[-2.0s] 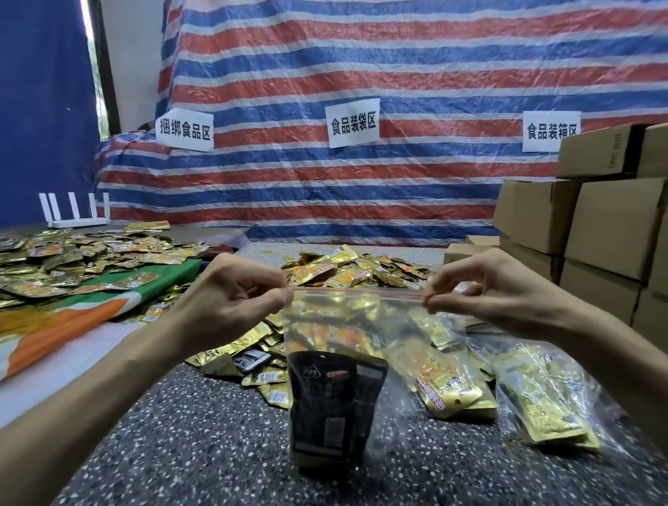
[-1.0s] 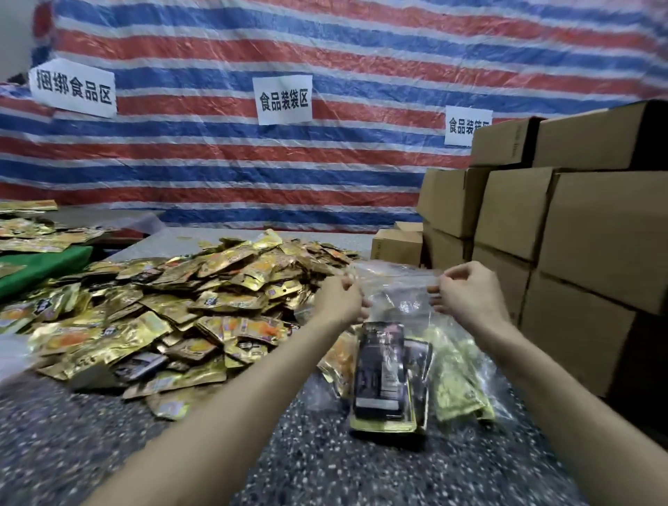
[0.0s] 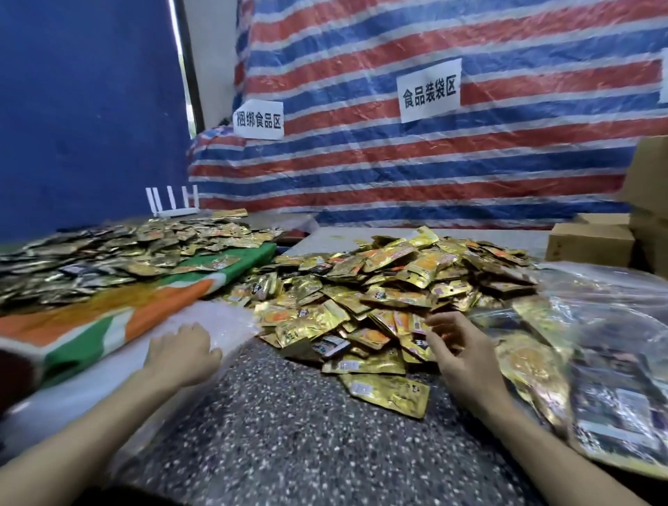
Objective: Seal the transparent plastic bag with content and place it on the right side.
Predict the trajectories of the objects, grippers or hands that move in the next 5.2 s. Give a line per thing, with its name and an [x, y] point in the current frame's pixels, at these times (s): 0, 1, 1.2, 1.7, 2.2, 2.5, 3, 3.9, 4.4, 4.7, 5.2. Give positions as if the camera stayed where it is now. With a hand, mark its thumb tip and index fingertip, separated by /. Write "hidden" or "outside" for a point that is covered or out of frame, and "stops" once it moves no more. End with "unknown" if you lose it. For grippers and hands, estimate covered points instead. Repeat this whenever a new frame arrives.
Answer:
transparent zip bag: [204, 334] [331, 286] [378, 350] [400, 386] [385, 382] [383, 351] [423, 326] [484, 350] [481, 360] [477, 365] [461, 363]
yellow snack packet: hidden hidden hidden hidden hidden hidden hidden hidden hidden [406, 298] [395, 228]
left hand: [218, 343]/[200, 345] [309, 277]/[326, 287] [377, 341]/[388, 334] [416, 357]/[418, 366] [387, 339]/[396, 349] [347, 314]/[352, 324] [376, 268]/[390, 290] [439, 346]/[426, 330] [408, 314]/[407, 283] [418, 315]/[416, 294] [386, 211]/[394, 224]
right hand: [424, 334]/[424, 327] [420, 327]/[426, 288] [423, 326]/[420, 300] [427, 329]/[430, 301] [412, 347]/[414, 339] [437, 337]/[437, 335] [477, 301]/[471, 301] [549, 288]/[529, 291] [532, 291]/[516, 297] [511, 295]/[497, 301] [473, 307]/[473, 302]

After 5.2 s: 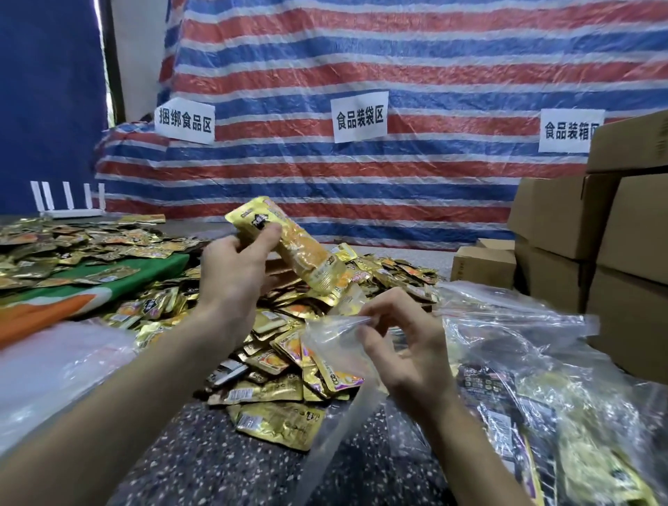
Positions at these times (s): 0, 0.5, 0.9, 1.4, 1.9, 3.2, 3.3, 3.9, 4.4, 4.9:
transparent zip bag: [342, 388] [336, 390] [359, 372] [375, 363] [381, 366] [350, 384] [354, 385] [352, 389] [348, 369] [344, 342]
yellow snack packet: [287, 242] [326, 281] [354, 378] [373, 390] [374, 393] [369, 416] [369, 417] [365, 424] [356, 418] [384, 377]
yellow snack packet: hidden hidden hidden [319, 363] [324, 353] [330, 225] [341, 240] [350, 315] [335, 388] [318, 366]
left hand: [278, 224]/[286, 238] [343, 282]/[338, 281] [341, 304]/[345, 270] [336, 333]/[328, 330] [338, 358]/[323, 354] [309, 194]/[295, 179] [321, 211]/[306, 198] [347, 283]/[341, 263] [364, 303]/[352, 305] [333, 288]/[322, 292]
right hand: [359, 327]/[357, 322] [355, 318]/[358, 306] [403, 297]/[399, 290] [438, 290]/[420, 287] [437, 292]/[421, 290] [382, 306]/[374, 308] [386, 303]/[379, 305] [382, 300]/[378, 289] [385, 298]/[385, 286] [372, 305]/[377, 304]

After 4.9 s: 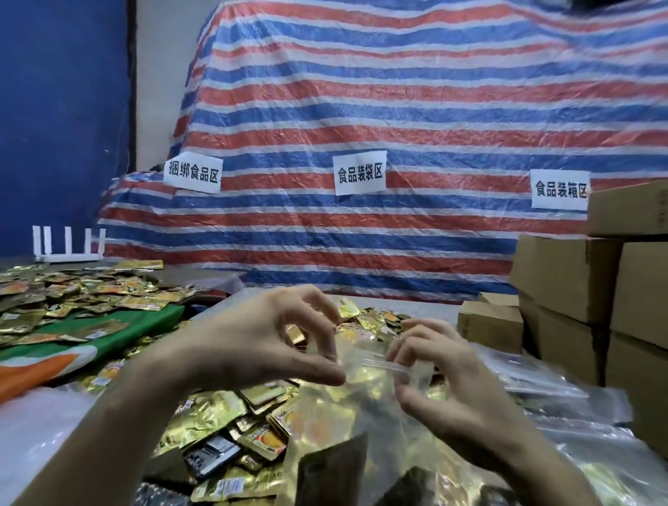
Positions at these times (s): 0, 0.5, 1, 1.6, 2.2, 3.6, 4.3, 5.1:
transparent zip bag: [360, 438] [347, 413] [352, 395] [364, 394] [359, 403] [366, 428] [373, 414] [377, 413]
yellow snack packet: [409, 488] [388, 464] [389, 438] [395, 438] hidden [381, 481] [404, 462] [412, 455]
yellow snack packet: [332, 475] [312, 435] [312, 411] [328, 417] [341, 417] [336, 441] [341, 437] [342, 428]
left hand: [350, 377]/[336, 377] [308, 335]/[310, 334] [310, 330]/[310, 331] [309, 328]/[298, 331] [339, 336]/[325, 338] [349, 332]/[340, 347] [358, 330]/[342, 352] [366, 331]/[358, 355]
right hand: [388, 388]/[394, 387] [401, 372]/[389, 363] [409, 348]/[397, 343] [425, 337]/[416, 320] [338, 344]/[342, 343] [344, 337]/[347, 338] [362, 342]/[362, 341] [359, 342]/[363, 347]

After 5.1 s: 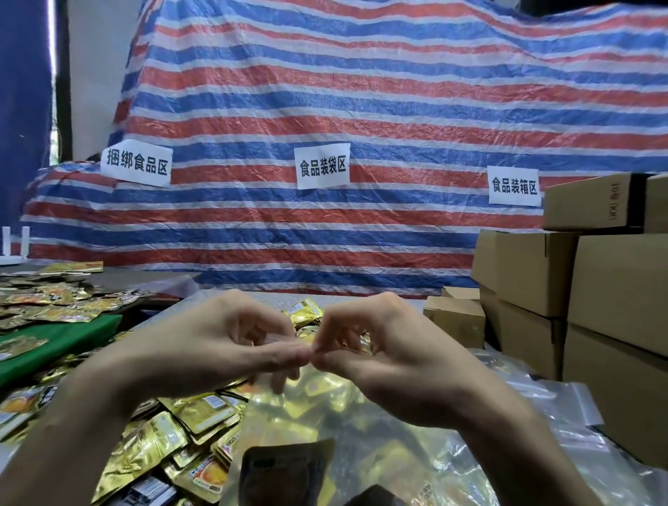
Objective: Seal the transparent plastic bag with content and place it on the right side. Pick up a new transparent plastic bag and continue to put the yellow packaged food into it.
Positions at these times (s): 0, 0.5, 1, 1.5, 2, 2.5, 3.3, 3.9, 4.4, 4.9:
transparent zip bag: [329, 451] [329, 442] [328, 459] [325, 461] [390, 421] [427, 481] [436, 478] stops
yellow snack packet: [374, 497] [370, 491] outside outside [411, 493] outside outside stops
yellow snack packet: [284, 477] [285, 475] [278, 491] [266, 486] [351, 440] [400, 471] [398, 463] stops
left hand: [312, 350]/[305, 378] [297, 338]/[283, 375] [285, 339]/[278, 365] [271, 335]/[263, 361] [361, 305]/[356, 327] [445, 383]/[453, 393] outside outside outside outside
right hand: [308, 360]/[312, 366] [326, 360]/[329, 365] [382, 381]/[379, 379] [409, 383]/[412, 390] [484, 387]/[501, 403] [424, 402]/[424, 395] outside outside outside outside

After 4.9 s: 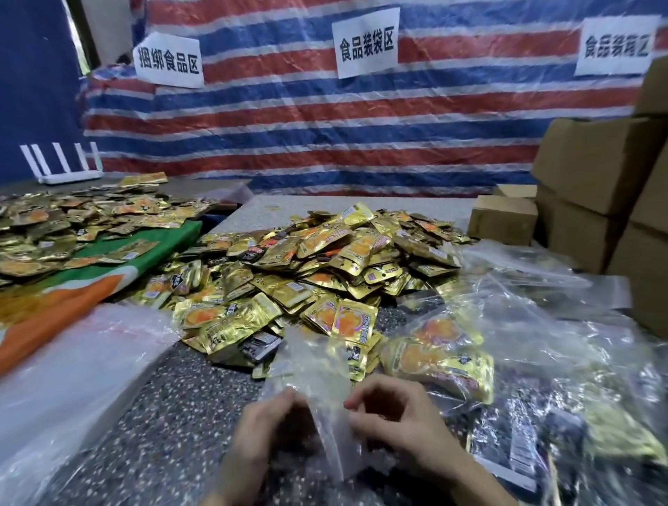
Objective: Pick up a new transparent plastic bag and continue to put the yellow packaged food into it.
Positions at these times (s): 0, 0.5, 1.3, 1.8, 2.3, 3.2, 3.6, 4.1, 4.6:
transparent zip bag: [318, 402] [305, 402] [385, 414] [380, 414] [380, 423] [403, 414] [408, 394] [404, 401] [390, 388]
yellow snack packet: [353, 334] [353, 334] [353, 334] [322, 306] [362, 373] [396, 403] [384, 422] [422, 397] [403, 398]
yellow snack packet: [324, 315] [324, 315] [324, 315] [324, 315] [324, 315] [324, 315] [335, 324] [349, 336] [332, 318]
left hand: [300, 400]/[320, 424] [328, 428]/[326, 443] [334, 339]/[323, 350] [314, 312]/[303, 308] [381, 360]/[364, 354] [394, 441]/[394, 366] [399, 349]/[375, 317] [341, 347]/[364, 309] [321, 315]/[328, 303]
right hand: [345, 423]/[346, 412] [342, 435]/[309, 411] [444, 397]/[443, 413] [440, 401]/[434, 415] [419, 409]/[415, 416] [448, 396]/[448, 411] [470, 401]/[466, 407] [463, 401]/[462, 405] [434, 389]/[433, 388]

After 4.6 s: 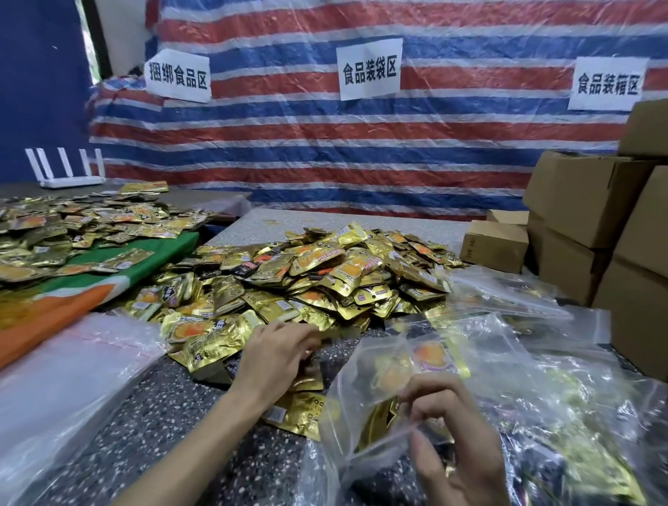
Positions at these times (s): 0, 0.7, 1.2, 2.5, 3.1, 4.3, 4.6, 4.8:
transparent zip bag: [365, 417] [319, 436] [336, 465] [332, 449] [362, 476] [357, 492] [359, 504] [361, 487]
yellow snack packet: [378, 428] [311, 432] [335, 461] [352, 495] outside outside outside outside
yellow snack packet: [318, 339] [237, 295] [311, 352] outside outside outside outside outside
left hand: [307, 336]/[316, 324] [280, 312]/[266, 298] [339, 376]/[331, 350] [281, 425]/[263, 425] [253, 392]/[266, 350] [311, 381]/[300, 406] [295, 386]/[269, 421] [290, 366]/[271, 407]
right hand: [409, 420]/[408, 419] [346, 428]/[352, 424] [363, 433]/[362, 431] [426, 420]/[431, 416] [458, 356]/[455, 349] [301, 372]/[302, 370] [298, 391]/[308, 389] [323, 379]/[331, 378]

